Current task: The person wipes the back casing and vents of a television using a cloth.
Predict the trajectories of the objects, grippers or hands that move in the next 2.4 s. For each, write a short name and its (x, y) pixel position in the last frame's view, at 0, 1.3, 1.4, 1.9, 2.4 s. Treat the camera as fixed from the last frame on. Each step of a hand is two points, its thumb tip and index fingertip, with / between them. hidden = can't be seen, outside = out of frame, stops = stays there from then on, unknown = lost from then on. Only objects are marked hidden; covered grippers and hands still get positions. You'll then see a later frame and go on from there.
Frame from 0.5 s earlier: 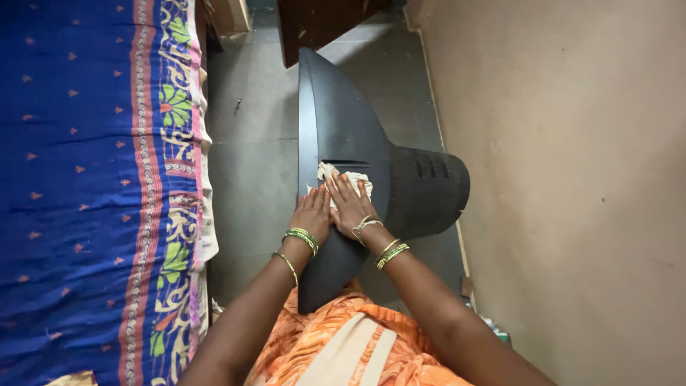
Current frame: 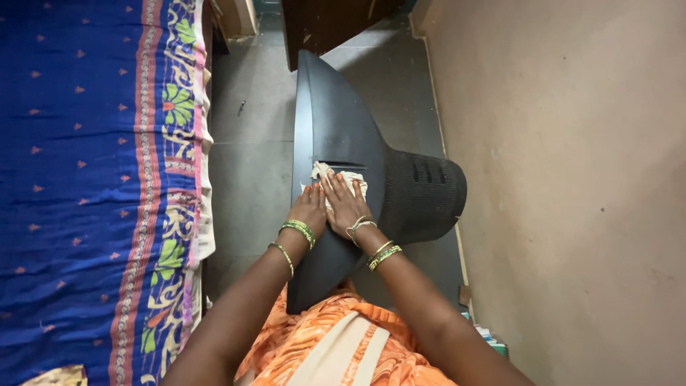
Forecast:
crumpled white cloth: (340, 184) (347, 198) (348, 200) (344, 203) (329, 191)
left hand: (319, 211)/(320, 189) (316, 203)/(333, 182) (317, 206)/(334, 186) (315, 207)/(333, 186) (302, 190)/(323, 178)
right hand: (327, 208)/(324, 178) (323, 210)/(339, 187) (324, 212)/(340, 189) (321, 216)/(338, 193) (305, 198)/(329, 182)

